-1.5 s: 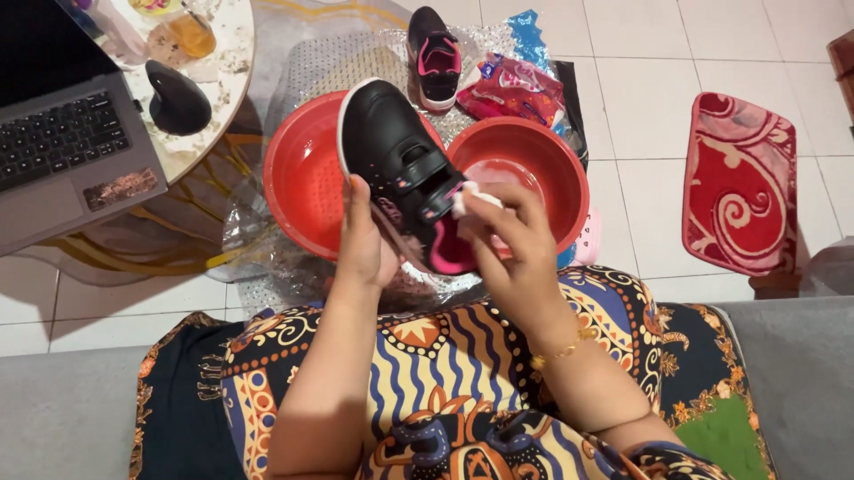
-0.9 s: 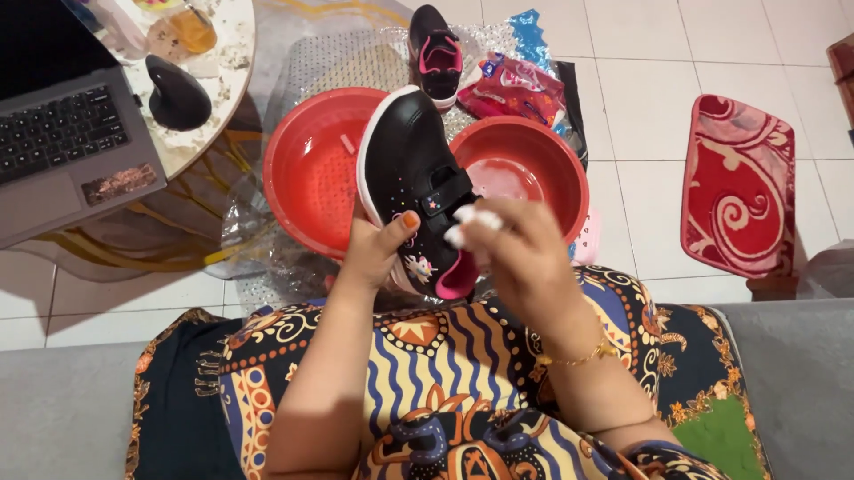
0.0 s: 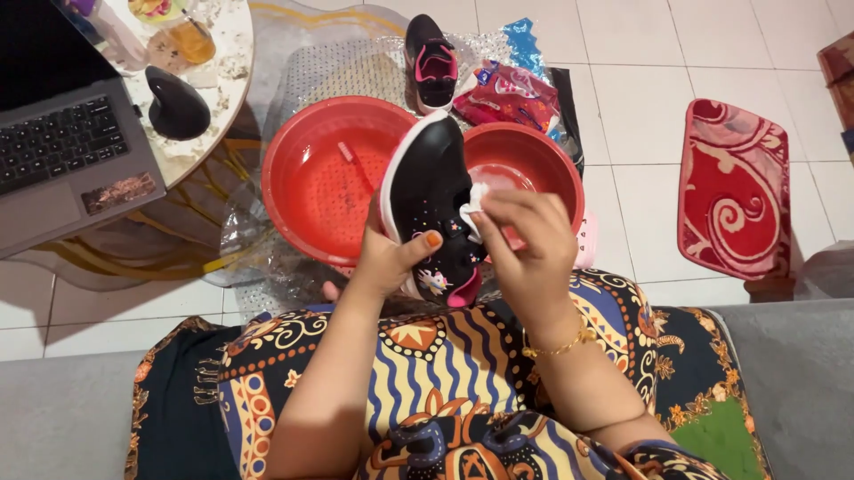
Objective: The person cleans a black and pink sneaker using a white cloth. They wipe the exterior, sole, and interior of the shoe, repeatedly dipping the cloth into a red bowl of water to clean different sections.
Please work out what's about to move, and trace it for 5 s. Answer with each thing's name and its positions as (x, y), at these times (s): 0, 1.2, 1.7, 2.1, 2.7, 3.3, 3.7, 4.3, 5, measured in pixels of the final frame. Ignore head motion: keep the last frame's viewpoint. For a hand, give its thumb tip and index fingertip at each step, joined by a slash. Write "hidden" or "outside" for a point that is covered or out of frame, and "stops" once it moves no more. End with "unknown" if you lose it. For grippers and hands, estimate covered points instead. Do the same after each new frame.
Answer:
black and pink sneaker: (432, 209) (448, 234) (451, 238) (452, 243) (415, 243) (449, 243) (451, 242) (447, 231) (410, 197)
white cloth: (474, 211) (476, 200) (478, 203) (493, 196) (492, 202) (478, 198) (473, 199) (512, 203) (439, 235)
left hand: (441, 236)/(404, 173) (456, 259)/(428, 181) (455, 263)/(430, 179) (453, 267)/(439, 194) (375, 200)/(439, 204) (416, 212)/(434, 187) (423, 219)/(430, 193) (413, 217)/(417, 182) (390, 212)/(363, 175)
right hand: (472, 212)/(480, 205) (476, 210)/(484, 200) (478, 215)/(484, 207) (489, 207)/(498, 199) (501, 209)/(504, 198) (485, 208)/(483, 198) (483, 205)/(484, 202) (510, 210)/(525, 201) (443, 246)/(449, 240)

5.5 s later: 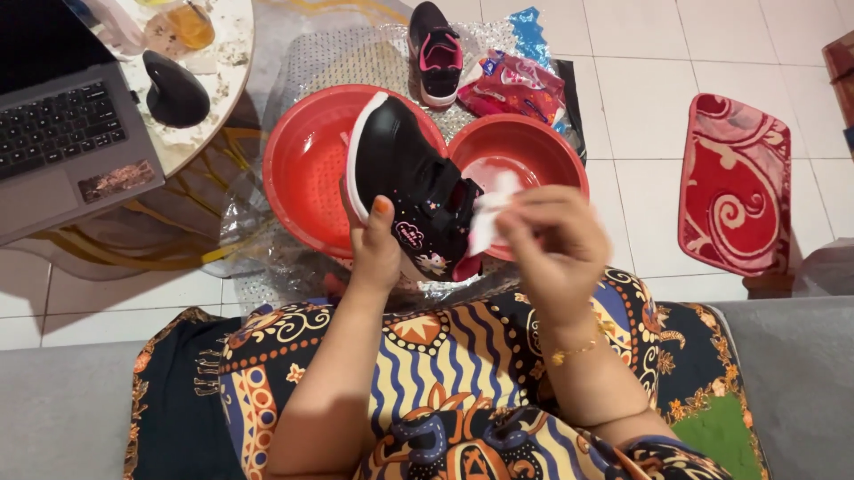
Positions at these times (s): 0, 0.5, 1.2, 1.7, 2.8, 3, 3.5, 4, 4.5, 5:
black and pink sneaker: (411, 187) (406, 185) (433, 201) (388, 187) (414, 190) (412, 188) (419, 206) (406, 187) (362, 171) (372, 180)
white cloth: (491, 213) (575, 210) hidden hidden hidden hidden (582, 190) (535, 228) (477, 274) (434, 228)
left hand: (389, 200)/(375, 164) (368, 198)/(356, 162) (437, 252)/(376, 178) (355, 206)/(335, 175) (378, 205)/(356, 161) (384, 205)/(361, 158) (397, 220)/(386, 152) (408, 207)/(344, 156) (298, 176)/(322, 142) (340, 183)/(362, 153)
right hand: (499, 217)/(513, 218) (581, 207)/(583, 206) (474, 231)/(477, 228) (501, 226)/(513, 207) (457, 248)/(465, 235) (456, 236)/(461, 233) (558, 172)/(557, 179) (455, 239)/(458, 238) (489, 283)/(484, 271) (447, 245)/(445, 235)

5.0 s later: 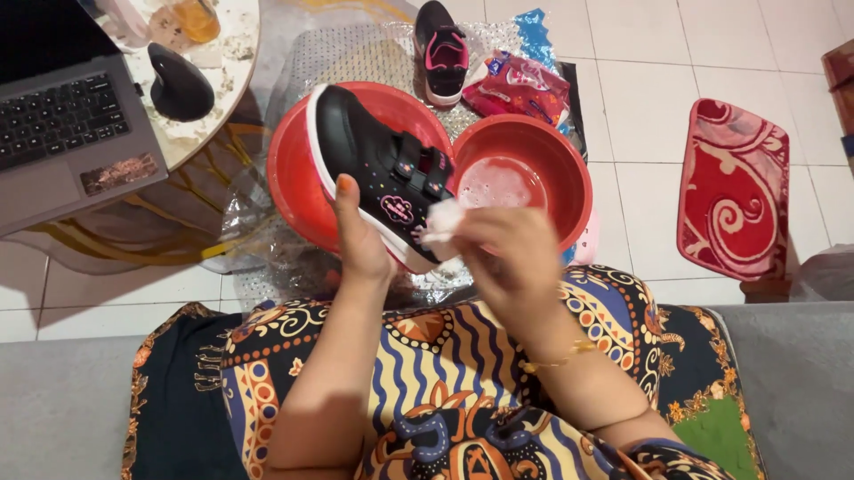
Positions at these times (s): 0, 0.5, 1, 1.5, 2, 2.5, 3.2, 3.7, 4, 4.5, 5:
black and pink sneaker: (380, 176) (385, 182) (407, 186) (394, 179) (364, 174) (364, 174) (359, 170) (406, 170) (420, 176) (416, 183) (405, 185)
white cloth: (443, 225) (438, 224) (453, 227) (424, 235) (426, 222) (435, 226) (480, 199) (416, 230) (426, 237) (458, 224) (446, 230)
left hand: (348, 179)/(370, 149) (355, 177)/(341, 157) (361, 178)/(349, 155) (352, 161)/(342, 153) (318, 173)/(319, 155) (316, 193)/(329, 173) (312, 173)/(326, 156) (427, 176)/(340, 163) (432, 184)/(386, 167) (397, 176)/(373, 162) (358, 163)/(362, 150)
right hand: (455, 242)/(454, 232) (458, 231)/(447, 219) (471, 246)/(467, 226) (434, 237)/(421, 230) (442, 220)/(432, 219) (451, 231)/(443, 221) (494, 204)/(499, 189) (422, 237)/(414, 233) (435, 231)/(426, 229) (467, 239)/(463, 227) (456, 235)/(446, 228)

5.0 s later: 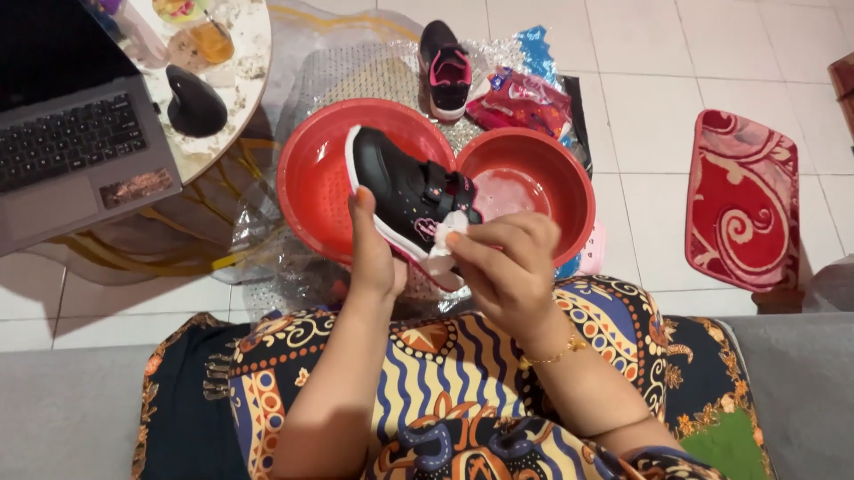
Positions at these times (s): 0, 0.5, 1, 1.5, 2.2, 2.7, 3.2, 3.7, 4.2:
black and pink sneaker: (408, 199) (451, 218) (468, 249) (473, 247) (474, 269) (447, 273) (444, 273) (459, 272) (424, 266)
white cloth: (447, 243) (442, 244) (492, 243) (553, 235) (510, 230) (565, 212) (492, 231) (567, 212) (473, 245)
left hand: (363, 178)/(368, 165) (404, 207)/(423, 182) (445, 244)/(462, 195) (457, 247)/(461, 194) (439, 264)/(473, 210) (396, 228)/(426, 208) (390, 220)/(432, 197) (433, 219)/(458, 217) (388, 193)/(429, 184)
right hand: (457, 247)/(447, 241) (450, 245)/(446, 248) (499, 245)/(497, 246) (549, 247)/(554, 240) (520, 228)/(521, 211) (577, 212)/(573, 201) (490, 232)/(497, 222) (572, 220)/(578, 206) (468, 244)/(476, 232)

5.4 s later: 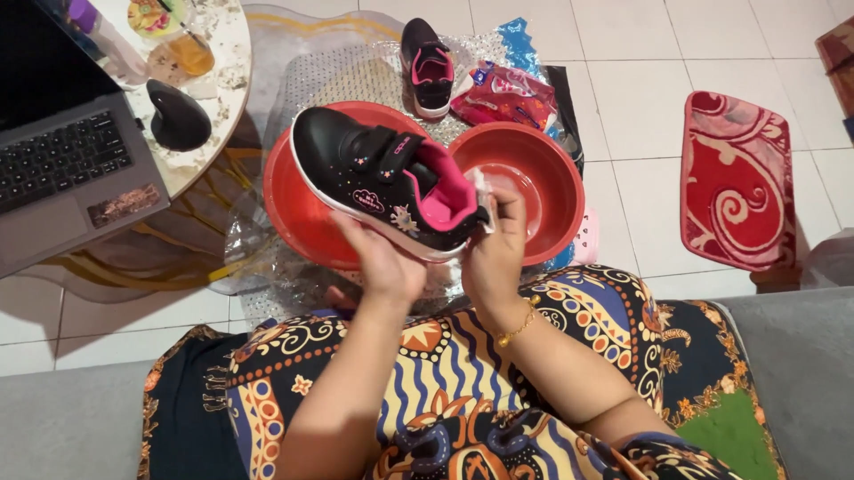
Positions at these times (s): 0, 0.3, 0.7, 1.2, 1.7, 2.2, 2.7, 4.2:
black and pink sneaker: (384, 183) (376, 185) (402, 198) (406, 211) (424, 236) (435, 264) (460, 269) (451, 205)
white cloth: (480, 197) (505, 222) (444, 242) (519, 192) (501, 209) (531, 214) (562, 210) (437, 247)
left hand: (327, 207)/(376, 165) (313, 175)/(366, 155) (331, 173)/(383, 162) (337, 203)/(373, 200) (381, 199)/(423, 204) (406, 217)/(446, 226) (431, 230)/(459, 246) (419, 215)/(436, 194)
right hand: (492, 192)/(484, 191) (515, 221)/(513, 211) (443, 240)/(449, 229) (519, 198)/(527, 189) (505, 210)/(511, 201) (538, 211)/(542, 196) (564, 209)/(573, 198) (443, 239)/(435, 240)

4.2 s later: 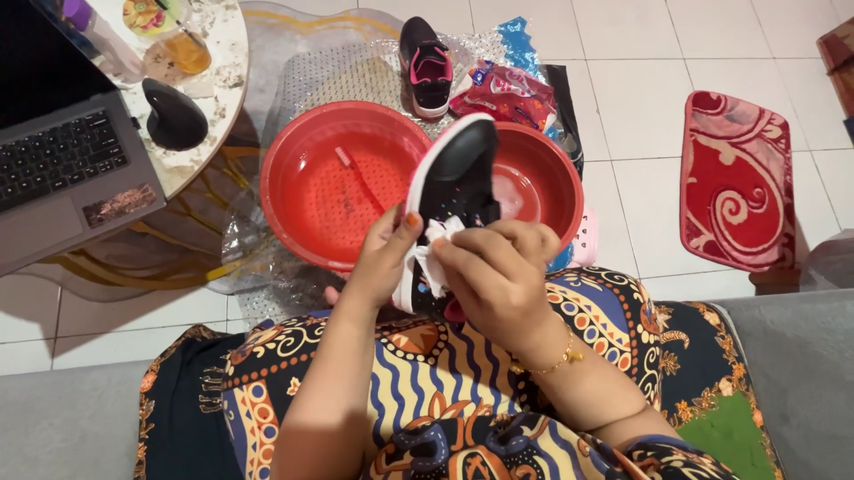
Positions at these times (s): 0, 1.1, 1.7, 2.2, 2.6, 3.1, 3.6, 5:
black and pink sneaker: (450, 207) (365, 187) (383, 177) (372, 168) (405, 182) (413, 191) (432, 249) (448, 255)
white cloth: (435, 251) (423, 283) (432, 262) (489, 219) (435, 263) (509, 220) (476, 229) (482, 208)
left hand: (418, 217)/(435, 196) (329, 178)/(372, 166) (333, 208)/(372, 179) (329, 207)/(349, 195) (332, 203)/(366, 185) (328, 213)/(386, 184) (404, 218)/(438, 209) (456, 242)/(439, 204)
right hand: (441, 243)/(433, 244) (428, 287)/(426, 275) (438, 262)/(437, 249) (493, 220)/(498, 208) (436, 262)/(435, 247) (508, 234)/(520, 219) (485, 238)/(488, 228) (488, 211)/(495, 188)

